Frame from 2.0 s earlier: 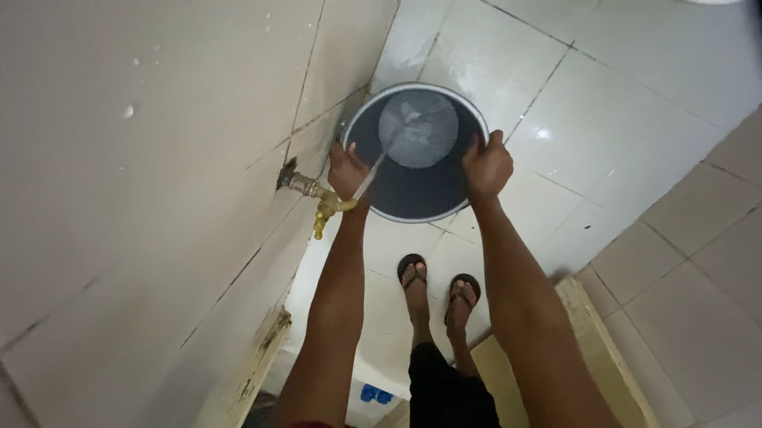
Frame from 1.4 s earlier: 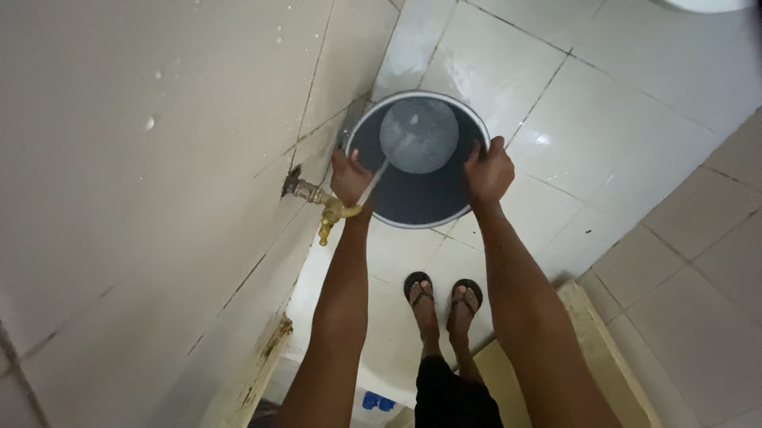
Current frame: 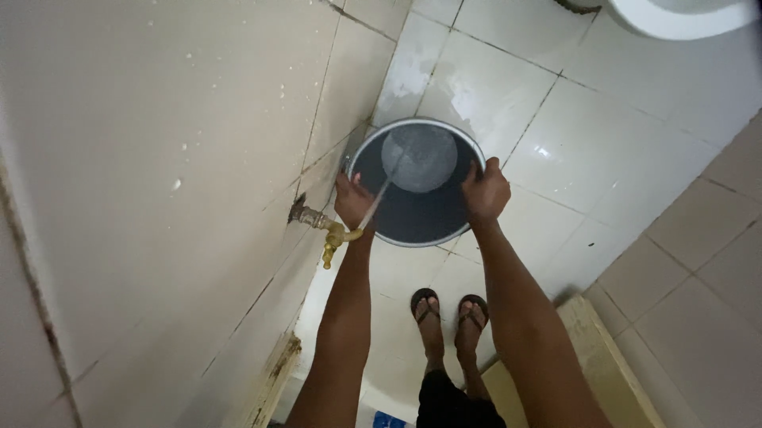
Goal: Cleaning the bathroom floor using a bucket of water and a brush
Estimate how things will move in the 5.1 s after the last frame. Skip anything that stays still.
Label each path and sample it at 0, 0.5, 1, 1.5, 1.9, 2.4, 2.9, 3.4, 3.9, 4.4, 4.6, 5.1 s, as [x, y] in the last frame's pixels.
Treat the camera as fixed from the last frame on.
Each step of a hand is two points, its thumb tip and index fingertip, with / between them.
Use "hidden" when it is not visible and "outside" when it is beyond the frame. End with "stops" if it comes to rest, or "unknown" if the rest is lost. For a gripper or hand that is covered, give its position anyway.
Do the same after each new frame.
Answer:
left hand: [356, 173]/[352, 182] [357, 173]/[348, 179] [356, 172]/[348, 177] [355, 172]/[350, 179] [356, 172]/[350, 176] [359, 173]/[353, 176] [359, 172]/[345, 166] [356, 173]/[349, 176] [358, 173]/[353, 180] [356, 173]/[351, 178] stops

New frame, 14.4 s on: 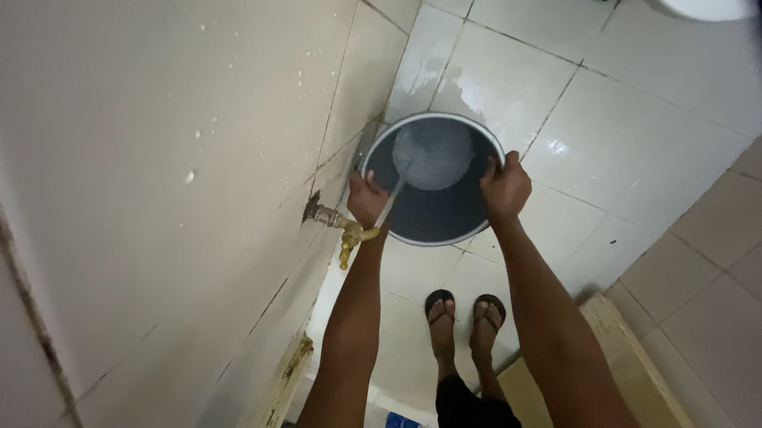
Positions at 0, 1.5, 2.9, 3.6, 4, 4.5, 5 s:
dark plastic bucket with pale rim: [433, 180] [432, 176] [436, 164] [436, 198] [442, 171] [437, 172] [431, 180]
brass tap handle: [345, 254] [345, 254] [347, 239] [343, 251] [346, 257] stops
left hand: [368, 173]/[364, 177] [368, 171]/[365, 176] [348, 176]/[366, 163] [333, 238]/[337, 209] [364, 184]/[360, 161] [371, 163]/[376, 175] [370, 172]/[364, 178]
right hand: [491, 161]/[502, 167] [492, 160]/[501, 165] [355, 252]/[376, 234] [328, 261]/[341, 229] [442, 187]/[457, 179] [490, 144]/[499, 148] [487, 146]/[495, 150]

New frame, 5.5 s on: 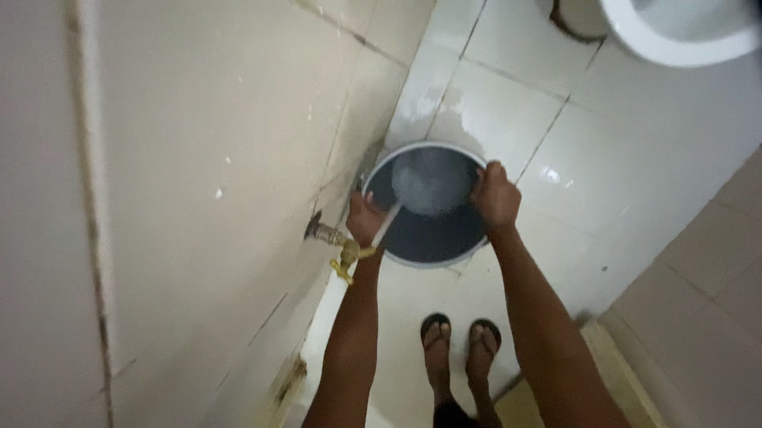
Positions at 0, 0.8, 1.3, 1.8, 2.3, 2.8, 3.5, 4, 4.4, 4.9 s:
left hand: [357, 184]/[365, 197] [368, 191]/[364, 198] stops

